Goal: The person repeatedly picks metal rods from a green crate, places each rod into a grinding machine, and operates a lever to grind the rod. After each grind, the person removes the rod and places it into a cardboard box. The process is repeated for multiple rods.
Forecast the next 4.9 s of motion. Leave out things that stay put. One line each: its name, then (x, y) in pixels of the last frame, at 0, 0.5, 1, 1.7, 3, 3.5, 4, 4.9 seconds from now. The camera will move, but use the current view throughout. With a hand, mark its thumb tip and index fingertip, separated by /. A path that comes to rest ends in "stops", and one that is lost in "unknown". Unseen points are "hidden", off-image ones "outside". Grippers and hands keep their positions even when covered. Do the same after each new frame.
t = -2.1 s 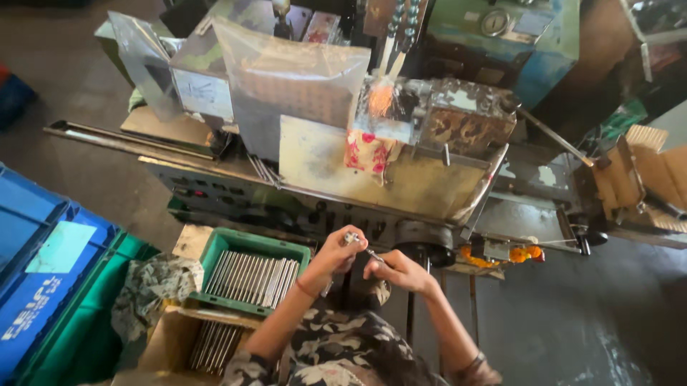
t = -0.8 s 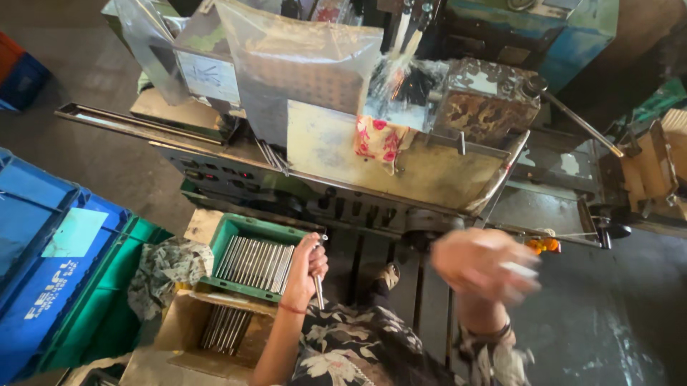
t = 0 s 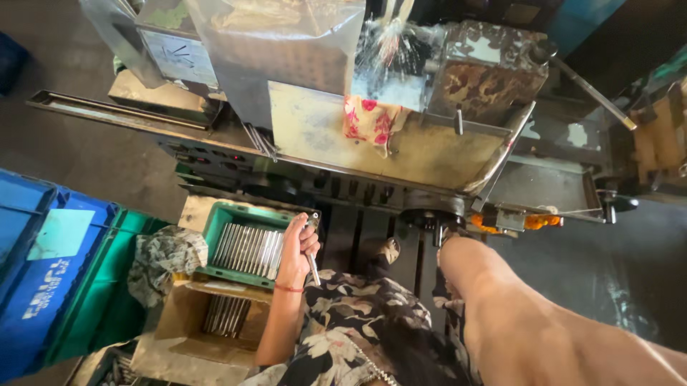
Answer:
long metal lever: (593, 93) (593, 93) (593, 93) (593, 93) (579, 92) (581, 86) (586, 80) (586, 83)
steel rod: (311, 259) (319, 243) (353, 183) (406, 71) (402, 40) (386, 39) (387, 37) (396, 19)
steel rod: hidden hidden hidden hidden (396, 43) (379, 43) (380, 42) (317, 141)
metal ring clamp with screw: (310, 219) (316, 202) (350, 147) (405, 40) (384, 26) (368, 34) (367, 33) (372, 15)
metal ring clamp with screw: hidden hidden hidden hidden (375, 30) (358, 40) (359, 39) (318, 138)
left hand: (302, 218)/(302, 220) (310, 201)/(310, 202) (353, 147)/(351, 146) (412, 33)/(406, 39) (402, 25)/(386, 22) (383, 26)/(364, 26) (381, 23)/(366, 24) (335, 133)/(331, 143)
right hand: outside/(560, 384) (635, 321)/(586, 301) outside/(648, 191) (652, 70)/(637, 78) (621, 107)/(613, 128) (622, 105)/(614, 126) (623, 109)/(622, 123) (477, 212)/(471, 215)

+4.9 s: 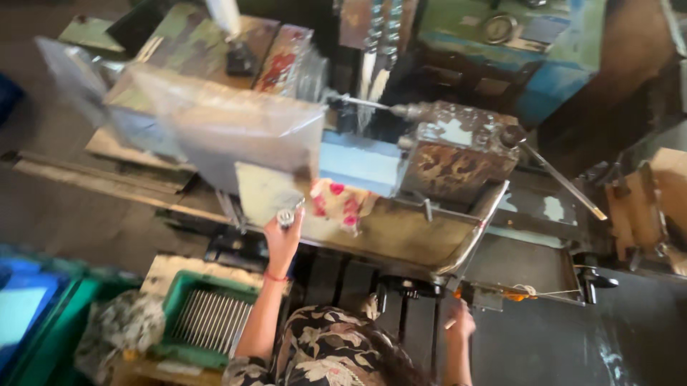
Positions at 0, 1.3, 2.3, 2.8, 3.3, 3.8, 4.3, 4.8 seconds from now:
steel rod: (284, 219) (214, 333) (244, 327) hidden hidden hidden hidden hidden
steel rod: hidden hidden hidden hidden hidden (265, 330) (292, 311) (285, 314)
metal ring clamp with screw: (286, 216) (214, 330) (268, 291) (317, 320) (308, 340) (289, 305) (300, 304) (295, 300)
small metal wrench: hidden hidden (308, 294) (365, 325) (347, 321) (326, 317) (340, 315) (328, 304)
left hand: (304, 211)/(300, 220) (225, 311)/(215, 328) (249, 308)/(244, 306) outside outside (261, 323)/(266, 307) (308, 316)/(300, 300) (309, 316)/(300, 305)
right hand: (455, 290)/(449, 292) (248, 297)/(246, 303) (297, 293)/(296, 286) (341, 327)/(339, 321) (331, 343)/(330, 334) (315, 312)/(312, 304) (334, 312)/(328, 307) (334, 303)/(330, 314)

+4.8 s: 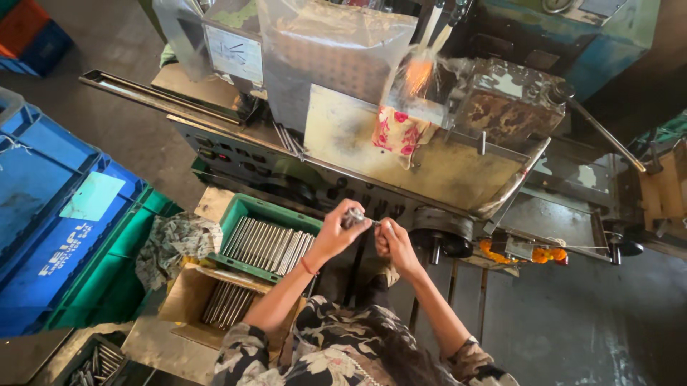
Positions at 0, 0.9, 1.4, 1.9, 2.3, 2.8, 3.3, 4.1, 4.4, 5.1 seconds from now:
long metal lever: (606, 134) (606, 134) (606, 134) (606, 134) (606, 134) (606, 134) (606, 134) (590, 146) stops
steel rod: (348, 221) (362, 235) (351, 259) (349, 260) (343, 267) (278, 260) (385, 159) (423, 97) (421, 98) (419, 92)
metal ring clamp with screw: (353, 216) (366, 230) (372, 222) (367, 219) (360, 228) (262, 249) (400, 129) (408, 74) stops
small metal wrench: (379, 226) (397, 250) (392, 245) (394, 238) (374, 236) (420, 250) hidden hidden hidden hidden
left hand: (369, 224)/(361, 215) (385, 237)/(377, 230) (383, 229)/(380, 225) (381, 223)/(376, 222) (355, 222)/(354, 225) (259, 232)/(262, 245) (406, 133)/(405, 127) (419, 61)/(413, 62) (417, 61)/(412, 63) (416, 63)/(409, 58)
right hand: (385, 225)/(380, 235) (391, 250)/(393, 240) (386, 256)/(384, 262) (393, 243)/(385, 257) (370, 241)/(388, 249) (409, 244)/(419, 256) (530, 149)/(534, 164) (628, 156)/(623, 177) (631, 156)/(622, 181) (628, 166)/(620, 189)

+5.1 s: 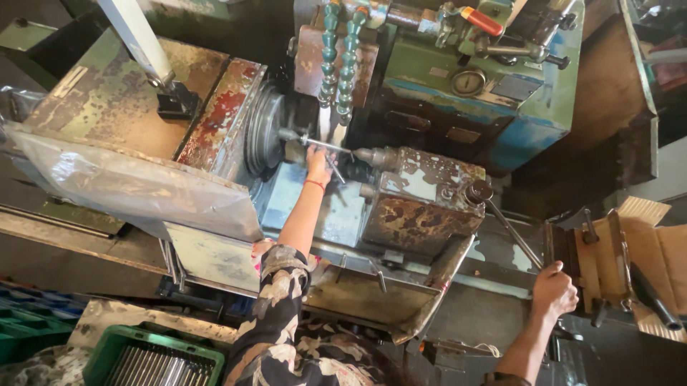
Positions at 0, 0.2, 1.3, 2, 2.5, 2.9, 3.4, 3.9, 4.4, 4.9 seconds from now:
steel rod: (327, 146) (328, 154) (331, 157) (321, 149) (311, 162) (239, 260) (175, 345) (149, 379) outside (146, 374)
steel rod: (335, 169) (336, 172) (337, 153) (330, 146) (327, 145) (327, 145) (327, 145) hidden hidden hidden
metal ring clamp with screw: (306, 140) (306, 145) (313, 144) (297, 145) (308, 154) (241, 252) (175, 340) (150, 375) outside (139, 370)
metal ring clamp with screw: (321, 147) (322, 147) (318, 140) (306, 140) (302, 138) (302, 138) hidden hidden hidden hidden
small metal wrench: hidden hidden hidden hidden hidden (433, 384) (218, 334) (187, 352) (183, 357) (178, 362)
left hand: (326, 139)/(320, 132) (330, 137)/(326, 135) (336, 140)/(318, 133) (323, 135)/(304, 131) (325, 157)/(323, 162) (258, 246)/(255, 260) (194, 323)/(187, 349) (163, 353)/(160, 378) (137, 376)/outside (157, 361)/(169, 364)
right hand: (561, 256)/(556, 276) (568, 250)/(560, 271) (576, 248)/(567, 266) (559, 253)/(558, 270) (459, 347)/(449, 355) (444, 344)/(436, 343) (232, 331)/(228, 341) (191, 342)/(189, 354) (161, 366)/(156, 372) (157, 361)/(159, 354)

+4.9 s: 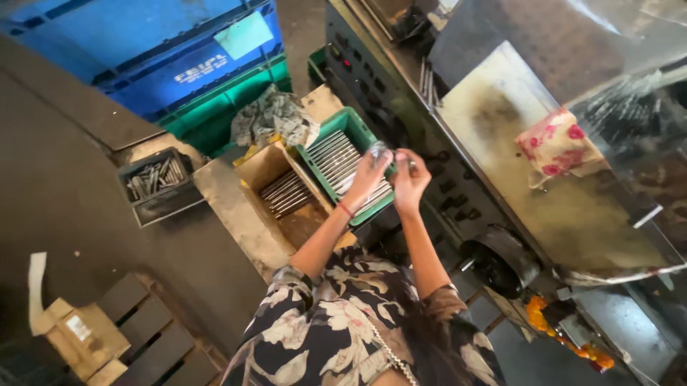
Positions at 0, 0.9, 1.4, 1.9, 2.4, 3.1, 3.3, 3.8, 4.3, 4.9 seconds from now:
steel rod: hidden hidden hidden (352, 201) (414, 209) (444, 209) (457, 221) (446, 254) (447, 244) (426, 244)
metal ring clamp with screw: (378, 151) (463, 231) (449, 236) (406, 202) (420, 207) (450, 206) (463, 219) (484, 229) (486, 221) (471, 238)
small metal wrench: (411, 165) hidden hidden hidden hidden (464, 234) (476, 250) (502, 250) (505, 268) (470, 271)
left hand: (389, 155)/(387, 165) (302, 199)/(294, 192) (313, 218)/(310, 216) (361, 197)/(364, 195) (428, 215)/(429, 200) (464, 221)/(459, 214) (478, 233)/(473, 225) (500, 240)/(495, 237) (497, 232)/(492, 228) (476, 252)/(474, 248)
right hand: (401, 153)/(401, 150) (482, 245)/(482, 243) (466, 248)/(467, 246) (425, 213)/(424, 208) (445, 214)/(434, 213) (464, 230)/(468, 225) (476, 244)/(480, 237) (477, 256)/(462, 253) (492, 269)/(485, 280) (467, 278)/(460, 282)

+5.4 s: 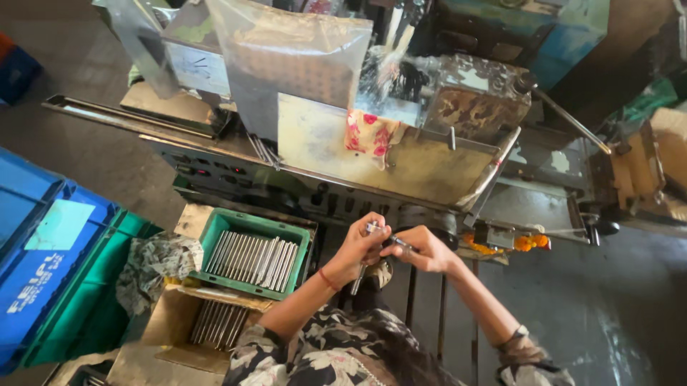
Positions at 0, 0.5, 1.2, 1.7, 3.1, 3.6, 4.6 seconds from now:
long metal lever: (572, 120) (572, 120) (563, 95) (563, 116) stops
steel rod: hidden hidden hidden hidden (400, 70) (393, 71) (383, 67)
steel rod: (361, 272) (361, 258) (398, 119) (396, 89) (406, 70) (399, 67) (388, 64)
metal ring clamp with screw: (372, 227) (378, 220) (400, 92) hidden (387, 53) (380, 58) (369, 59)
metal ring clamp with screw: hidden hidden hidden hidden (383, 57) (374, 60) (363, 63)
left hand: (385, 230)/(379, 230) (395, 220)/(386, 222) (408, 85)/(404, 89) (394, 51)/(390, 56) (404, 47)/(396, 47) (397, 51)/(384, 52) (387, 49)/(367, 50)
right hand: (394, 250)/(387, 253) (402, 242)/(394, 256) (573, 123)/(570, 122) (596, 133)/(593, 154) (609, 132)/(604, 148) (611, 132)/(604, 149) (602, 137)/(599, 151)

